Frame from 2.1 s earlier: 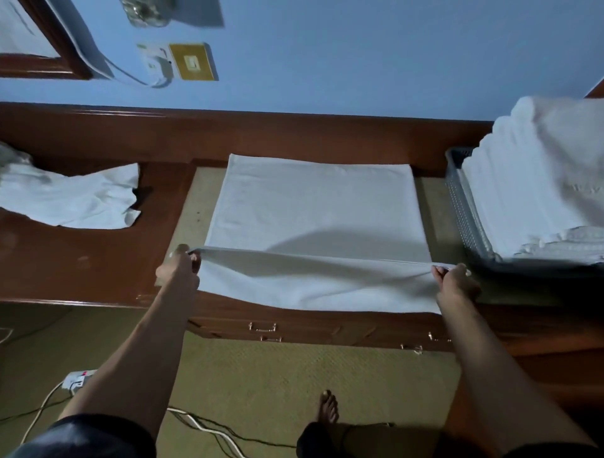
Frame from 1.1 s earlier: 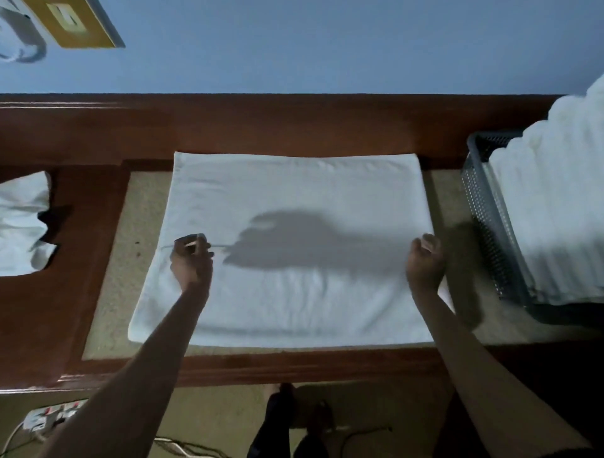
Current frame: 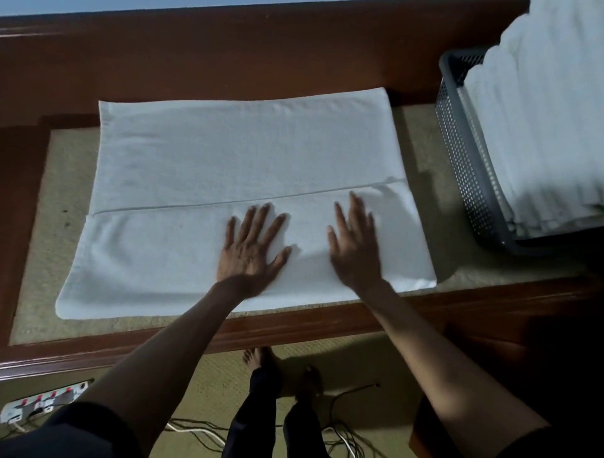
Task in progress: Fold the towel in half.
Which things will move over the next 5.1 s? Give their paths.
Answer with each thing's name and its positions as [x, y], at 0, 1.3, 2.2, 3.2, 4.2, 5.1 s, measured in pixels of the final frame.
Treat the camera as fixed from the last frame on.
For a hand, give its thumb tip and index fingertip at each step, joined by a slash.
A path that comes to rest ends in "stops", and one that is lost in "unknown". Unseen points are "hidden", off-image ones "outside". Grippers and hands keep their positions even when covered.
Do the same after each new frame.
white towel with gold hotel lettering: [247, 203] [247, 203] [247, 203] [268, 197] [253, 221] [255, 248]
left hand: [287, 246]/[280, 212] [247, 257]/[243, 226] [146, 209]/[140, 197] [219, 119]/[216, 107] [131, 148]/[110, 164] [103, 295]/[98, 292]
right hand: [334, 228]/[341, 205] [304, 234]/[313, 209] [310, 195]/[316, 191] [296, 121]/[302, 103] [342, 115]/[365, 146] [379, 283]/[385, 288]

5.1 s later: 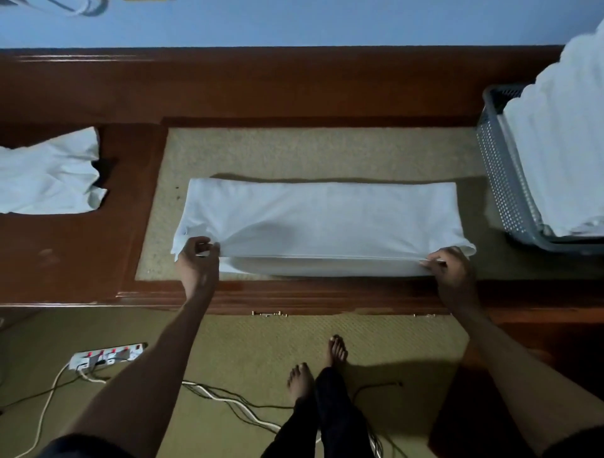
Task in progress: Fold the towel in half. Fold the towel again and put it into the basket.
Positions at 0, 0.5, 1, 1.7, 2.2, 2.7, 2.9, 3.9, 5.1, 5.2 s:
white towel with gold hotel lettering: [323, 227] [323, 229] [323, 230] [323, 230] [323, 230] [323, 230] [323, 230] [323, 230] [364, 227] [381, 220]
left hand: [217, 245]/[211, 244] [221, 261]/[219, 261] [332, 209]/[329, 194] [360, 206]/[356, 184] [360, 205]/[355, 184] [277, 209]/[265, 186] [254, 215]/[240, 192] [217, 205]/[196, 189] [382, 168]/[362, 164] [425, 168]/[399, 165]
right hand: [424, 261]/[429, 266] [425, 269]/[426, 274] [447, 200]/[461, 206] [396, 224]/[398, 202] [435, 199]/[449, 182] [378, 204]/[385, 189] [343, 196]/[353, 185] [308, 206]/[317, 186] [428, 177]/[411, 194] [461, 173]/[433, 194]

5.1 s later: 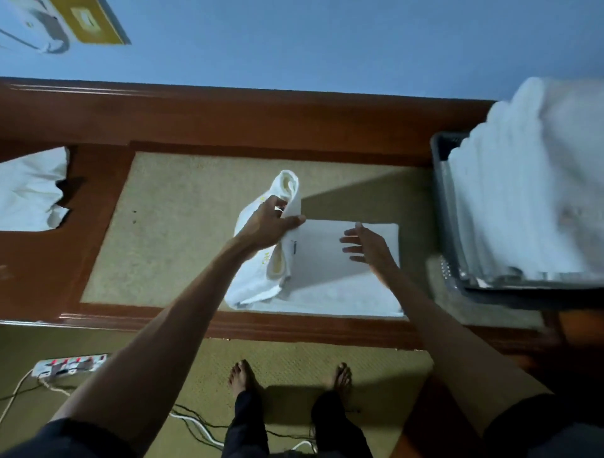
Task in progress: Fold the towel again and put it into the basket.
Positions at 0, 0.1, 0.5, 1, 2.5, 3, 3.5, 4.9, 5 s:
white towel with gold hotel lettering: [302, 264] [319, 258] [327, 266] [323, 266] [295, 224] [295, 224] [295, 224] [328, 197] [354, 184]
left hand: [303, 217]/[290, 210] [343, 220]/[325, 213] [390, 239]/[377, 246] [302, 263]/[272, 252] [292, 183]/[290, 165] [290, 217]/[288, 194] [275, 278]/[273, 250] [298, 162]/[305, 167] [325, 143]/[328, 149]
right hand: [356, 224]/[343, 237] [386, 223]/[363, 239] [405, 250]/[396, 264] [388, 275]/[392, 263] [310, 178]/[310, 164] [307, 214]/[310, 195] [323, 279]/[321, 257] [374, 179]/[378, 181] [415, 163]/[422, 160]

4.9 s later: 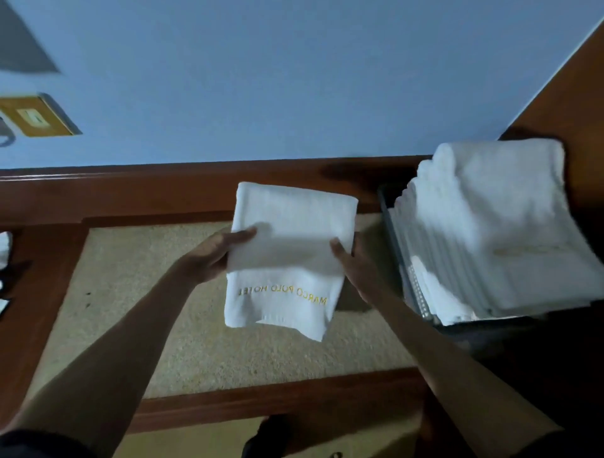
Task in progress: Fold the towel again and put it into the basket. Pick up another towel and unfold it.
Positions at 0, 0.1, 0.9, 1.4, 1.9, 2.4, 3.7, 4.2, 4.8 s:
white towel with gold hotel lettering: [290, 260] [311, 250] outside [549, 225] [530, 218] [528, 210] hidden hidden hidden
left hand: [256, 233]/[264, 235] [277, 219]/[282, 221] [589, 153]/[569, 162] [521, 134]/[474, 144] [479, 148]/[464, 145] [483, 138]/[454, 133] outside outside outside
right hand: [329, 240]/[334, 239] [361, 227]/[368, 221] outside [568, 181]/[587, 179] [557, 172]/[578, 188] [563, 174]/[587, 174] outside/[8, 243] outside outside

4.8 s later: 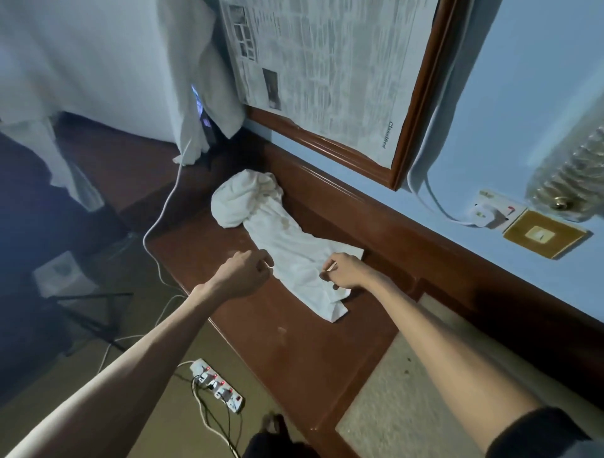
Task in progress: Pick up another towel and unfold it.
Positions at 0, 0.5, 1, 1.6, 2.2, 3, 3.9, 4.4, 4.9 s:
loose white towel: [278, 238] [278, 238] [273, 232] [283, 231] [466, 368] outside outside outside outside
left hand: [267, 271]/[271, 271] [271, 216]/[274, 212] [272, 231]/[282, 213] [286, 238]/[288, 229] [514, 342]/[504, 340] outside outside outside outside
right hand: [322, 275]/[324, 271] [300, 233]/[309, 233] [278, 239]/[299, 228] [294, 224]/[305, 234] [570, 337]/[561, 342] unknown

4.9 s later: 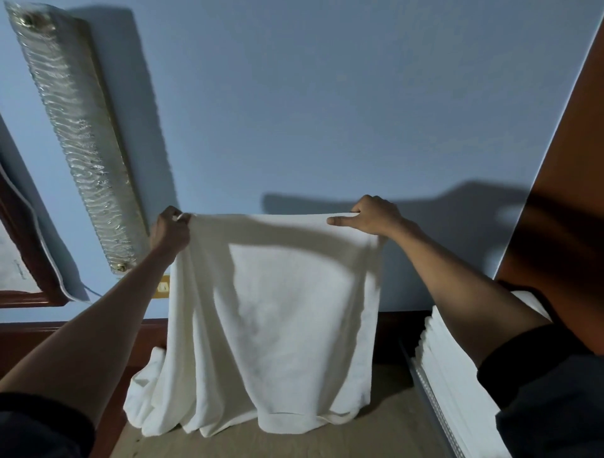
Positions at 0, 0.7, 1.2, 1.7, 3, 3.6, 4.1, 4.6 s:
loose white towel: [269, 321] [250, 344] [279, 331] [284, 333] [281, 314] [293, 297] [290, 299] [285, 317]
left hand: [185, 216]/[184, 218] [263, 233]/[258, 243] [248, 245]/[239, 254] [276, 237]/[262, 244] [235, 247]/[225, 254] [204, 211]/[190, 230] [191, 219]/[180, 232] [234, 198]/[224, 199]
right hand: [327, 219]/[368, 214] [283, 232]/[283, 236] [351, 225]/[349, 222] [292, 221]/[297, 230] [289, 180]/[300, 192] [341, 173]/[353, 187] [350, 174]/[361, 186] [293, 189]/[306, 200]

